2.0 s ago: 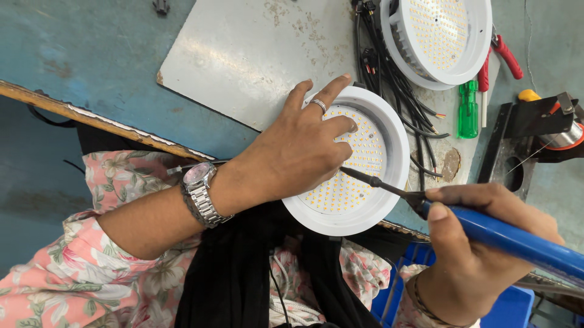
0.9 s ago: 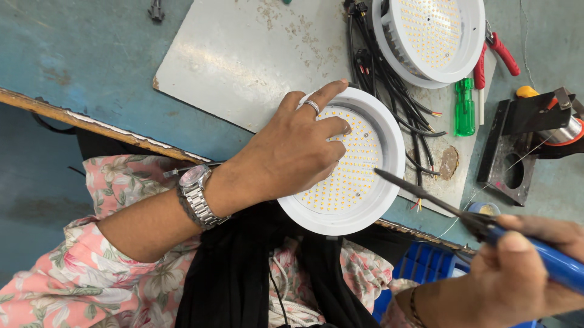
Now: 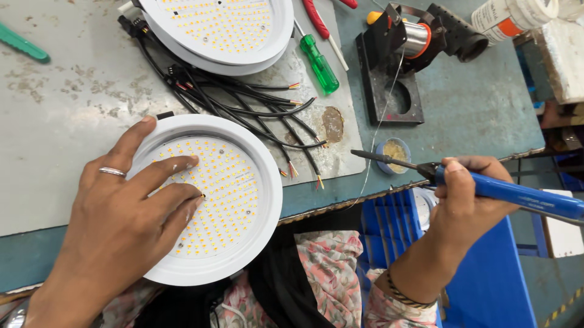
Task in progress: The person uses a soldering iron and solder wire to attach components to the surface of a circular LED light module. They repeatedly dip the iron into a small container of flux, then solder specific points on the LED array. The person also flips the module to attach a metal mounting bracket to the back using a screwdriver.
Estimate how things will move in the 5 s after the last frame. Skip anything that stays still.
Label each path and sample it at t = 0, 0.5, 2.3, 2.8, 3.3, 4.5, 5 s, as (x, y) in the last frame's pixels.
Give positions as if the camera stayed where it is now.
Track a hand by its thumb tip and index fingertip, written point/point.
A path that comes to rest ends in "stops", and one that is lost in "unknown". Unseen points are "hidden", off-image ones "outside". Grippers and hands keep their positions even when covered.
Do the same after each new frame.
blue soldering iron: (479, 184) (462, 176) (484, 246) (465, 204) (465, 208) (451, 228) (441, 219)
right hand: (458, 169)/(454, 169) (456, 159)/(454, 160) (484, 258)/(479, 243) (456, 215)/(477, 214) (455, 234)/(472, 232) (450, 225)/(448, 219) (438, 213)/(434, 203)

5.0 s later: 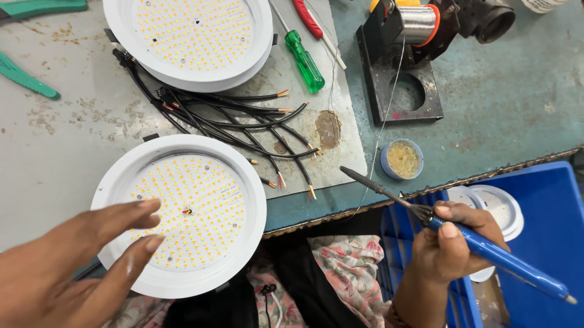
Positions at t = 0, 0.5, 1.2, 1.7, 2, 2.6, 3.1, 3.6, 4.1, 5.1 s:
blue soldering iron: (458, 233) (456, 225) (455, 221) (456, 217) (452, 214) (467, 204) (464, 197) (354, 217) (306, 208) (306, 198)
round white LED light module: (181, 215) (181, 215) (181, 215) (181, 215) (181, 215) (181, 215) (214, 192) (224, 185) stops
left hand: (156, 235)/(147, 196) (133, 227)/(128, 203) (133, 224)/(125, 207) (127, 234)/(120, 215) (128, 233)/(121, 214) (153, 225)/(150, 200) (175, 221)/(178, 205) (185, 204)/(182, 194) (178, 195)/(174, 192) (178, 196)/(176, 193)
right hand: (453, 226)/(450, 213) (453, 215)/(450, 210) (451, 210)/(451, 205) (447, 208)/(443, 199) (443, 204)/(435, 198) (489, 195)/(472, 196) (493, 196)/(467, 199) (334, 215)/(372, 189) (267, 210)/(306, 183) (267, 200)/(292, 183)

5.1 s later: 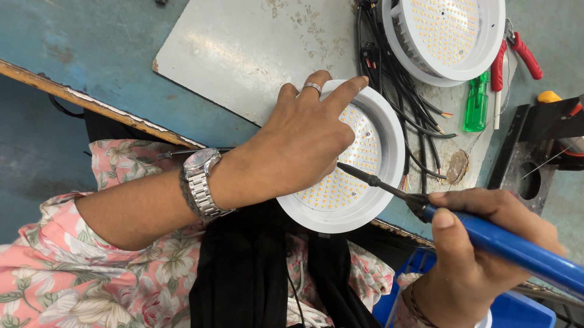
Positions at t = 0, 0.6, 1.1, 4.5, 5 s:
blue soldering iron: (474, 228) (466, 226) (470, 231) (515, 281) (495, 279)
round white LED light module: (449, 27) (449, 27) (449, 27) (450, 30) (450, 40)
left hand: (324, 148)/(323, 145) (321, 151)/(319, 149) (321, 153)/(320, 149) (411, 32)/outside (428, 70)/(446, 19)
right hand: (440, 208)/(452, 207) (425, 202)/(431, 193) (431, 207)/(434, 195) (506, 274)/(528, 273) (488, 292)/(509, 278)

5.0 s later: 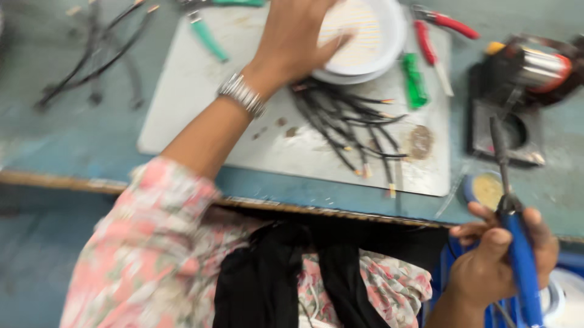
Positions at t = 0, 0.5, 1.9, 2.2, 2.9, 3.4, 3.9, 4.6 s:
blue soldering iron: (514, 223) outside hidden hidden hidden hidden hidden hidden
round white LED light module: (351, 27) (359, 8) (201, 180) (184, 180) (124, 243) (151, 259) (184, 232) (151, 221)
green-handled screwdriver: (412, 75) (412, 75) (422, 66) (404, 102) (346, 227) (294, 255) (337, 245) (347, 225)
left hand: (354, 56)/(349, 14) (352, 42)/(360, 17) (236, 227)/(238, 215) (248, 210)/(248, 181) (203, 251)/(209, 232) (208, 281)/(206, 267) (223, 277)/(224, 268) (225, 251)/(226, 223)
right hand: (506, 238)/(533, 219) outside (403, 62)/(419, 30) unknown

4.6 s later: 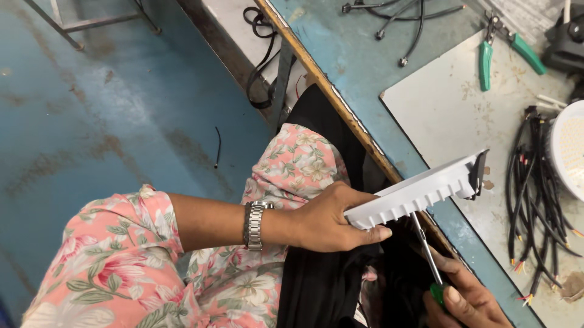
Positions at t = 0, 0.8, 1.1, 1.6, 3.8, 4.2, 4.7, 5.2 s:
round white LED light module: (418, 191) (442, 206) (457, 276) (466, 287) (401, 137) (415, 144) (425, 145) (514, 186)
green-handled screwdriver: (440, 292) (448, 313) hidden hidden hidden outside stops
short black cable with stripped ends: hidden hidden hidden hidden hidden outside (556, 256) (547, 269)
left hand: (386, 236)/(396, 218) (394, 245)/(434, 219) (381, 289)/(436, 307) (396, 300)/(436, 300) (372, 186)/(377, 133) (389, 180)/(398, 145) (397, 184)/(408, 155) (470, 232)/(478, 219)
right hand: (444, 296)/(434, 262) (443, 312)/(436, 280) (405, 300)/(415, 277) (412, 317)/(402, 287) outside outside (544, 237)/(558, 222) (534, 250)/(540, 249)

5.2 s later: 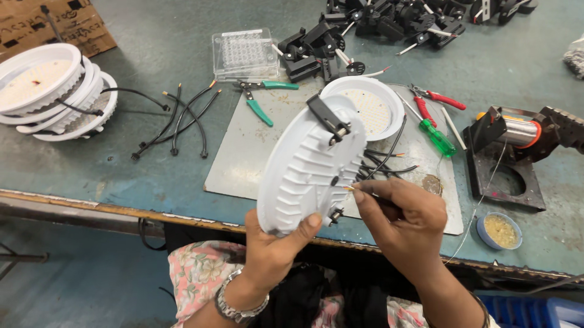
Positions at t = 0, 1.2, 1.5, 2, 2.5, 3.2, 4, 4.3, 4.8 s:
round white LED light module: (310, 166) (309, 174) (309, 178) (311, 182) (323, 191) (398, 222) (373, 201) (312, 168) (288, 176)
short black cable with stripped ends: (376, 197) (367, 209) (371, 201) (371, 215) (375, 210) (385, 214) (364, 196) (343, 247) (339, 240)
left hand: (314, 218)/(317, 203) (320, 225)/(319, 211) (319, 229)/(317, 213) (321, 236)/(317, 226) (331, 243)/(328, 226) (376, 279)/(404, 263) (354, 249)/(384, 233) (302, 209)/(324, 191) (292, 209)/(306, 189)
right hand: (359, 192)/(363, 187) (344, 197)/(351, 194) (346, 195)/(353, 195) (344, 205)/(353, 201) (352, 208)/(362, 210) (418, 217)/(385, 197) (376, 195)/(359, 177) (337, 184)/(327, 168) (308, 167)/(300, 156)

